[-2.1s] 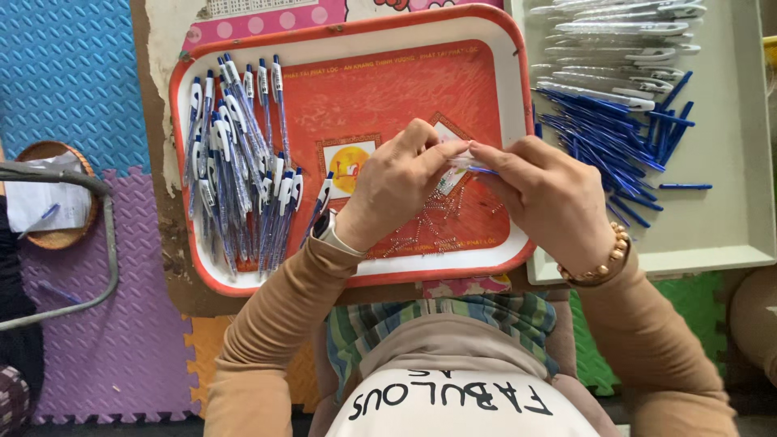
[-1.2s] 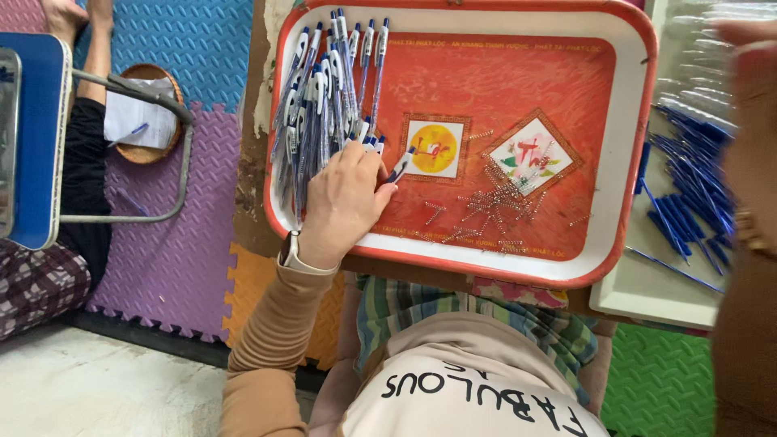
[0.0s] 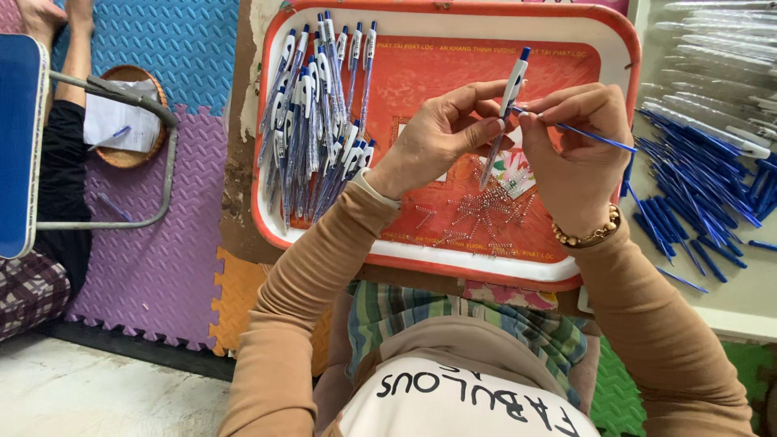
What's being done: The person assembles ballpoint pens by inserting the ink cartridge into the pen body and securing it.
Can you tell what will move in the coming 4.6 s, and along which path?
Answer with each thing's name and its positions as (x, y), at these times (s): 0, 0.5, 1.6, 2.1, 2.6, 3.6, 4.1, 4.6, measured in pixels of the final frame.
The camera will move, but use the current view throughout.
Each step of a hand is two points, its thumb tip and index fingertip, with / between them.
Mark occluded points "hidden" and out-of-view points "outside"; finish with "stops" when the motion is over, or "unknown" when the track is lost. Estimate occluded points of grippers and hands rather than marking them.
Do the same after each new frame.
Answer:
thin blue ink refill: (578, 131) (575, 136) (587, 100) hidden hidden (554, 99) (601, 159) (727, 161)
clear pen with white clip: (504, 117) (505, 121) (487, 122) (533, 110) (491, 133) (421, 138) (449, 161) (450, 164)
thin blue ink refill: hidden hidden hidden hidden hidden (490, 127) (567, 164) hidden
blue pen plunger: hidden hidden hidden hidden (547, 141) (564, 128) hidden hidden
left hand: (496, 126)/(512, 86) (503, 130)/(515, 95) (481, 133)/(496, 112) (495, 127)/(523, 119) (471, 126)/(489, 122) (451, 140)/(447, 113) (469, 154)/(468, 162) (455, 163)/(469, 161)
right hand: (522, 113)/(552, 119) (523, 117)/(550, 124) (539, 94)/(545, 104) (553, 109)/(525, 111) (551, 121)/(535, 111) (524, 126)/(518, 131) (605, 170)/(594, 158) (709, 170)/(718, 163)

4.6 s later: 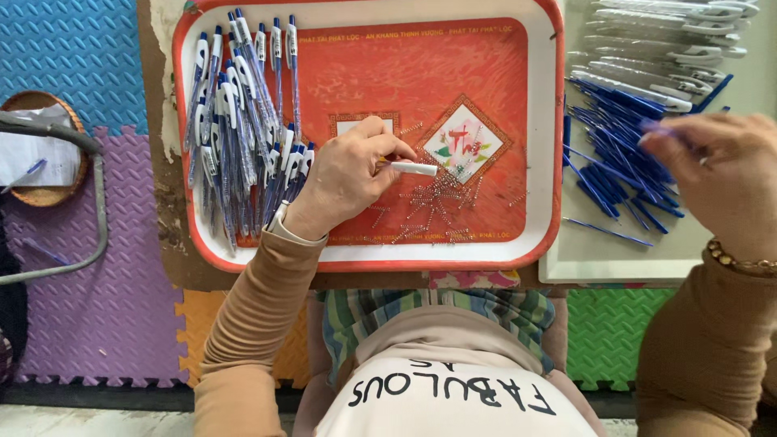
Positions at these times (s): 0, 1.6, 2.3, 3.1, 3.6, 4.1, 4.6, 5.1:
thin blue ink refill: (656, 126) hidden (572, 40) (520, 103) (519, 107) (517, 112) (499, 124) (524, 110)
clear pen with white clip: hidden hidden (277, 60) (438, 86) (445, 93) (444, 98) (441, 92) (436, 91)
left hand: (400, 163)/(414, 159) (268, 79)/(251, 66) (276, 60)/(250, 13) (431, 101)/(454, 79) (439, 109)/(448, 66) (439, 110)/(450, 74) (439, 111)/(442, 79) (434, 106)/(444, 74)
right hand: (641, 137)/(648, 129) (645, 22)/(616, 5) (574, 26)/(502, 62) (453, 87)/(482, 93) (465, 88)/(478, 97) (467, 94)/(475, 100) (466, 102)/(468, 110) (463, 82)/(480, 95)

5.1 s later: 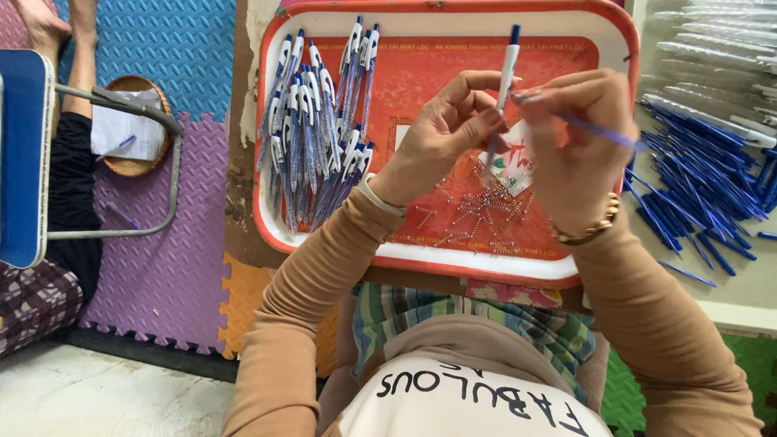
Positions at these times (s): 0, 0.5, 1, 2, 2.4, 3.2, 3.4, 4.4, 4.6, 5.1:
thin blue ink refill: (589, 126) (611, 81) (630, 67) (609, 85) (608, 85) (595, 103) (553, 122) (561, 197) (572, 187) (607, 154)
clear pen with white clip: (500, 102) (498, 110) (468, 95) (438, 74) (461, 107) (460, 104) (476, 110) (523, 168) (650, 78) hidden
thin blue ink refill: hidden hidden hidden (529, 100) (534, 61) (510, 97) (483, 107) hidden hidden hidden
left hand: (497, 116)/(510, 86) (490, 116)/(512, 102) (469, 97)/(484, 80) (435, 81)/(446, 58) (461, 105)/(472, 89) (444, 102)/(474, 75) (473, 119)/(480, 66) (526, 169)/(542, 146) (511, 154)/(527, 130) (405, 113)/(407, 110)
right hand: (530, 94)/(545, 108) (560, 70)/(556, 83) (573, 82)/(556, 69) (565, 103)/(558, 111) (562, 85)/(557, 88) (546, 108)/(549, 113) (521, 110)/(521, 105) (559, 175)/(543, 160) (729, 136)/(718, 83) unknown

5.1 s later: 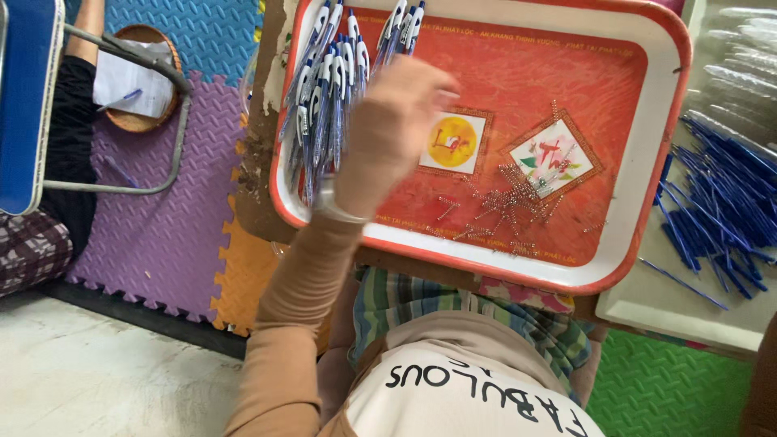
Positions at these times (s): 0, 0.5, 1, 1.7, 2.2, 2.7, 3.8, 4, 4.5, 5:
thin blue ink refill: (649, 161) (701, 124) (646, 118) (636, 124) (666, 90) (636, 120) (622, 126) (695, 83) (708, 85) (655, 80)
clear pen with white clip: hidden hidden hidden (345, 68) (550, 93) (556, 103) (548, 102) (548, 89) (558, 100) (524, 77)
blue pen plunger: hidden hidden hidden hidden hidden hidden hidden hidden (628, 73) (588, 125)
left hand: (447, 94)/(452, 91) (293, 81)/(294, 62) (306, 69)/(303, 62) (360, 58)/(354, 55) (550, 86)/(565, 40) (552, 99)/(571, 48) (549, 97)/(564, 61) (544, 99)/(568, 65) (549, 99)/(571, 97) (533, 87)/(557, 70)

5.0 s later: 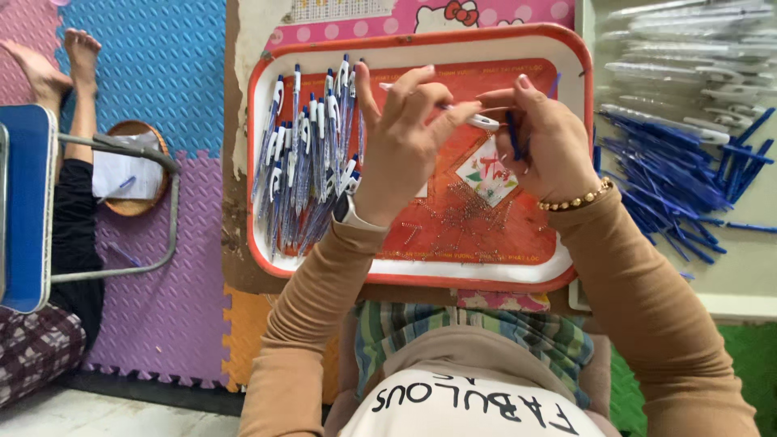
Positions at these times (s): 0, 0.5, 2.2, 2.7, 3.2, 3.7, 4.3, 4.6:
thin blue ink refill: (557, 87) (550, 88) (505, 203) (516, 173) (528, 140) (542, 103) (514, 102) (543, 105)
clear pen with white clip: (447, 107) (422, 93) (477, 150) hidden hidden hidden hidden hidden
clear pen with white clip: hidden hidden hidden hidden hidden (331, 116) (336, 106) (452, 95)
left hand: (459, 112)/(471, 96) (423, 95)/(436, 77) (477, 154)/(470, 153) (423, 92)/(430, 74) (338, 112)/(325, 108) (336, 125)/(321, 106) (346, 116)/(329, 84) (456, 113)/(452, 74)
right hand: (522, 75)/(484, 98) (490, 109)/(484, 108) (499, 175)/(489, 146) unknown

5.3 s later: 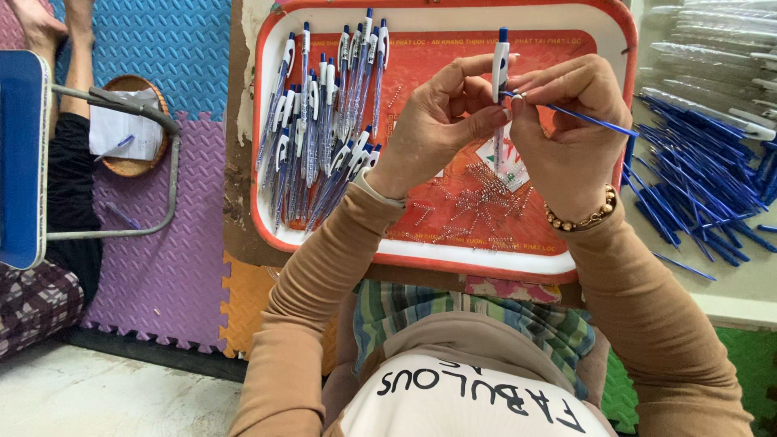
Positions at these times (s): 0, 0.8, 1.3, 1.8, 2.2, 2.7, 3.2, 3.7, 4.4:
thin blue ink refill: (573, 114) (554, 133) (608, 57) (706, 36) (563, 59) (550, 68) (622, 38) (553, 107) (732, 140)
clear pen with white clip: (499, 100) (500, 96) (496, 94) (501, 106) (482, 89) (480, 91) (418, 63) (469, 112) (497, 138)
thin blue ink refill: hidden hidden hidden hidden hidden hidden (546, 75) (529, 116) hidden
blue pen plunger: hidden hidden hidden (611, 53) (542, 111) (544, 131) hidden hidden (761, 175)
left hand: (504, 116)/(508, 64) (503, 113)/(503, 70) (494, 106)/(515, 77) (495, 116)/(520, 89) (468, 84)/(490, 75) (462, 80)/(486, 82) (406, 67)/(427, 46) (480, 111)/(472, 122) (504, 137)/(503, 126)
right hand: (522, 93)/(534, 104) (525, 101)/(519, 110) (552, 60)/(556, 66) (641, 39)/(647, 44) (548, 82)/(521, 68) (513, 89)/(504, 86) (578, 66)/(566, 58) (541, 116)/(535, 110) (703, 142)/(699, 124)

